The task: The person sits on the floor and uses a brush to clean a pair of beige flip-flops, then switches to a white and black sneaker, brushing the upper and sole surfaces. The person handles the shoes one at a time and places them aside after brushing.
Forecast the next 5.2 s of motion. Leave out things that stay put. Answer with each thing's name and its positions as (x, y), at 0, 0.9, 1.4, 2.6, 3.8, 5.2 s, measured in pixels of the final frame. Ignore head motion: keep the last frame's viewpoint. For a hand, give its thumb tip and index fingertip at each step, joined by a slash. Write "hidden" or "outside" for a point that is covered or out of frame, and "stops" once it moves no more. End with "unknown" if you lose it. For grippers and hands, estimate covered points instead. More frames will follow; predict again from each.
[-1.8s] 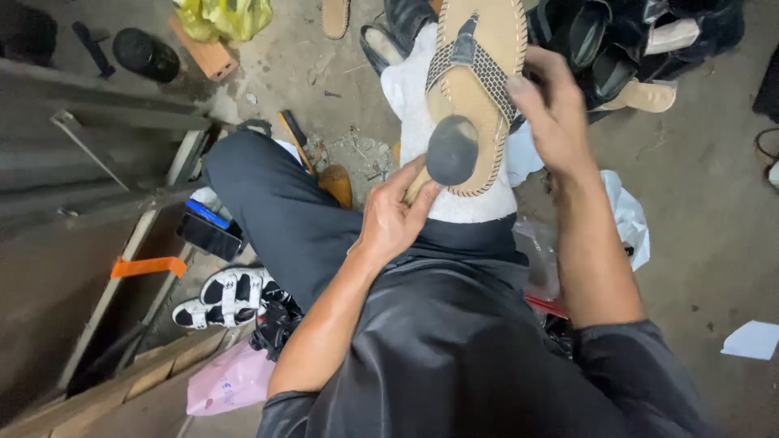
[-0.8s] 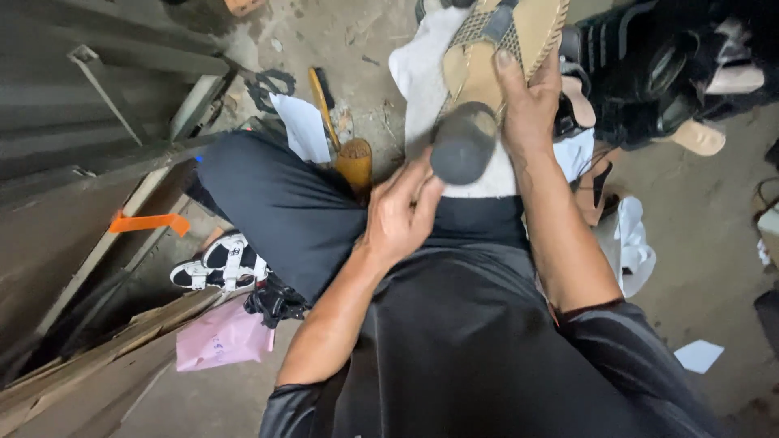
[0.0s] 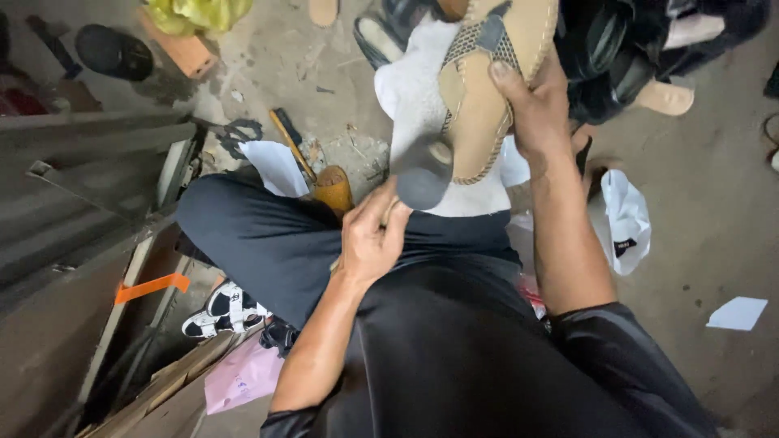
rubber mallet with wooden handle: (414, 183) (448, 192) (392, 190) (387, 143) (374, 112) (301, 314)
beige flip-flop with woven strap: (493, 75) (485, 88) (455, 147) (464, 156) (438, 145) (456, 134)
left hand: (403, 210)/(394, 178) (441, 203)/(436, 170) (387, 203)/(392, 193) (382, 157)/(378, 132) (365, 130)/(360, 116) (309, 255)/(318, 269)
right hand: (498, 67)/(511, 23) (442, 64)/(479, 29) (445, 120)/(458, 100) (452, 143)/(468, 69) (449, 176)/(472, 106) (466, 149)/(485, 102)

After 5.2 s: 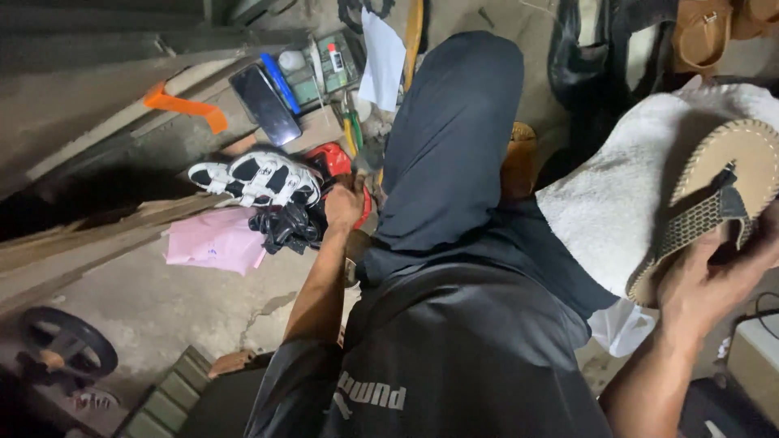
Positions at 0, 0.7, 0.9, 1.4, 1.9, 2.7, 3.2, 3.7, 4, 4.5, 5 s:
beige flip-flop with woven strap: (708, 207) (762, 203) (753, 195) (741, 189) (652, 144) (656, 183) (663, 173) (668, 189) (657, 186) (662, 182) (664, 180)
yellow wooden shoe brush: (415, 30) (415, 30) (415, 30) (402, 25) outside (672, 125) (653, 101) (654, 107) (689, 116) (674, 106) (644, 146)
left hand: (361, 175)/(358, 192) (408, 89)/(402, 90) (419, 69)/(396, 71) (398, 51)/(390, 60) (399, 8)/outside (628, 156)/(621, 141) (619, 144)/(611, 126) (609, 145)/(634, 113) (639, 155)/(661, 127) (633, 148)/(635, 125) (597, 176)/(616, 151)
right hand: (715, 232)/(775, 202) (741, 230)/outside (750, 211)/outside (744, 213)/outside (701, 164)/(699, 143) (610, 223)/(656, 188) (620, 223)/(663, 188) (617, 246)/(731, 217) (615, 240)/(707, 210) (614, 232)/(711, 214) (614, 238)/(709, 212)

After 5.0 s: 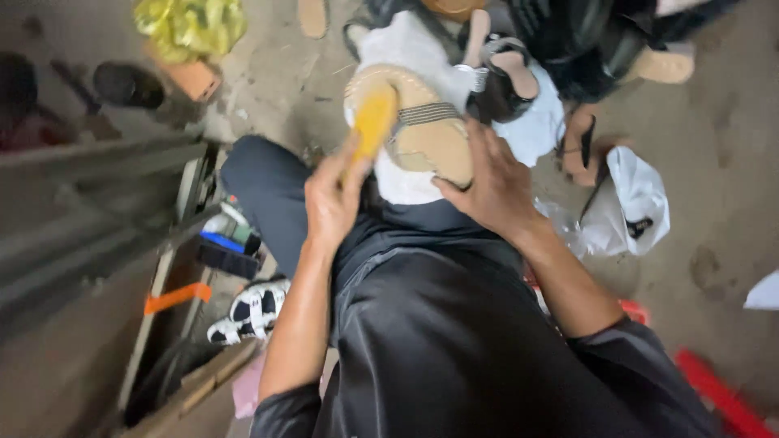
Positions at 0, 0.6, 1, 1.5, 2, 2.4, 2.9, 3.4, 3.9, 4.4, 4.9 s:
beige flip-flop with woven strap: (417, 125) (408, 83) (409, 92) (402, 98) (408, 100) (408, 109) (413, 116) (421, 104) (429, 98) (406, 108) (364, 107)
yellow wooden shoe brush: (372, 122) (369, 108) (404, 136) (394, 121) (384, 106) (430, 116) (404, 104) (307, 90) (246, 138) (199, 216) (245, 166)
left hand: (369, 160)/(358, 139) (366, 154)/(349, 125) (388, 180)/(390, 170) (385, 168)/(386, 165) (375, 155)/(373, 130) (407, 158)/(411, 140) (398, 142)/(393, 131) (316, 123)/(313, 113) (269, 183)/(242, 162) (228, 241)/(200, 233) (267, 195)/(241, 188)
right hand: (436, 183)/(465, 119) (410, 153)/(452, 78) (464, 143)/(467, 148) (458, 170)/(450, 164) (458, 174)/(452, 140) (470, 164)/(462, 149) (463, 165)/(465, 147) (463, 160)/(465, 143) (471, 162)/(477, 144) (447, 157)/(447, 137) (370, 118)/(379, 107)

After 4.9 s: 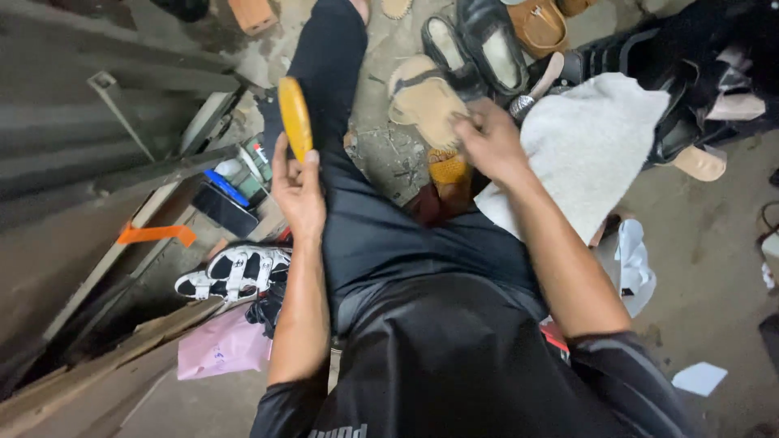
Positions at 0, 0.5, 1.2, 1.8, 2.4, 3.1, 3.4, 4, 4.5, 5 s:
beige flip-flop with woven strap: (428, 102) (386, 74) stops
beige flip-flop with woven strap: (396, 7) (396, 7) (396, 7) (396, 7) outside (456, 144) (474, 143) (468, 139) (474, 132) (485, 130)
yellow wooden shoe brush: (296, 119) (281, 118) (287, 119) (276, 144) (283, 128) (283, 130) (336, 138) (348, 143) (278, 133) (283, 145)
left hand: (308, 156)/(282, 140) (295, 153)/(276, 135) (298, 153)/(281, 135) (292, 161)/(280, 150) (298, 156)/(288, 145) (297, 163)/(289, 156) (347, 171)/(332, 163) (355, 175)/(341, 159) (290, 160)/(277, 151) (297, 161)/(276, 154)
right hand: (454, 117)/(460, 109) (424, 140)/(439, 155) (415, 53)/(415, 40) outside outside (463, 171)/(477, 137) (479, 180)/(497, 152) (461, 194)/(492, 143) (469, 187)/(500, 139) (470, 186)/(504, 134)

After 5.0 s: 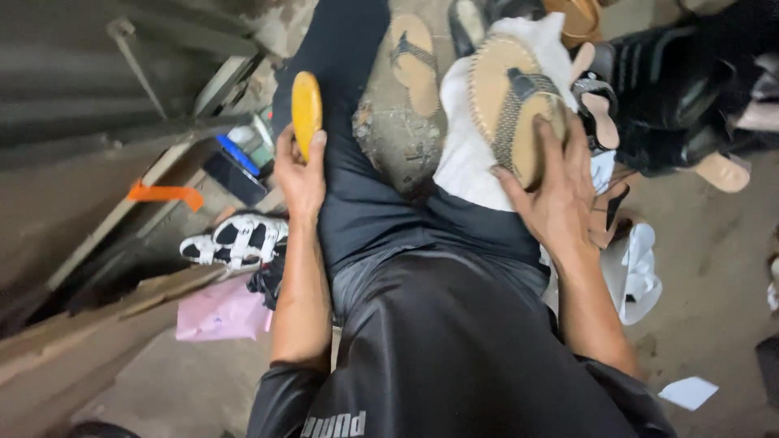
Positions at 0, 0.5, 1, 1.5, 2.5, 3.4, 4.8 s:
beige flip-flop with woven strap: (517, 112) (524, 106) (527, 108) (527, 126) (485, 126) (495, 138) (495, 138)
yellow wooden shoe brush: (306, 114) (310, 117) (315, 116) (474, 108) (469, 100) (455, 126) (297, 133)
black heeled sandal with glittery strap: (598, 116) (598, 116) (598, 116) (598, 116) (598, 116) (599, 112) outside
left hand: (318, 132)/(298, 123) (321, 137)/(302, 124) (327, 140)/(293, 117) (473, 138)/(467, 104) (459, 134)/(452, 94) (449, 158)/(438, 116) (304, 158)/(284, 136)
right hand: (495, 170)/(537, 117) (495, 171)/(538, 119) (501, 170)/(535, 128) (507, 178)/(529, 135) (485, 177)/(509, 133) (588, 132)/(613, 115) outside

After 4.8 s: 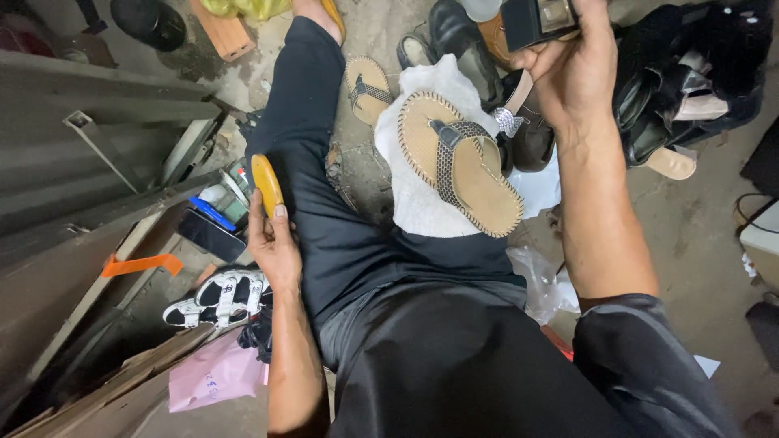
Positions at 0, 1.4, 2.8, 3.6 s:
black heeled sandal with glittery strap: (542, 22) (531, 159) (509, 173) (509, 173)
right hand: outside/(538, 2) (545, 172)/(549, 161) (515, 191)/(521, 175) (515, 192)/(523, 177)

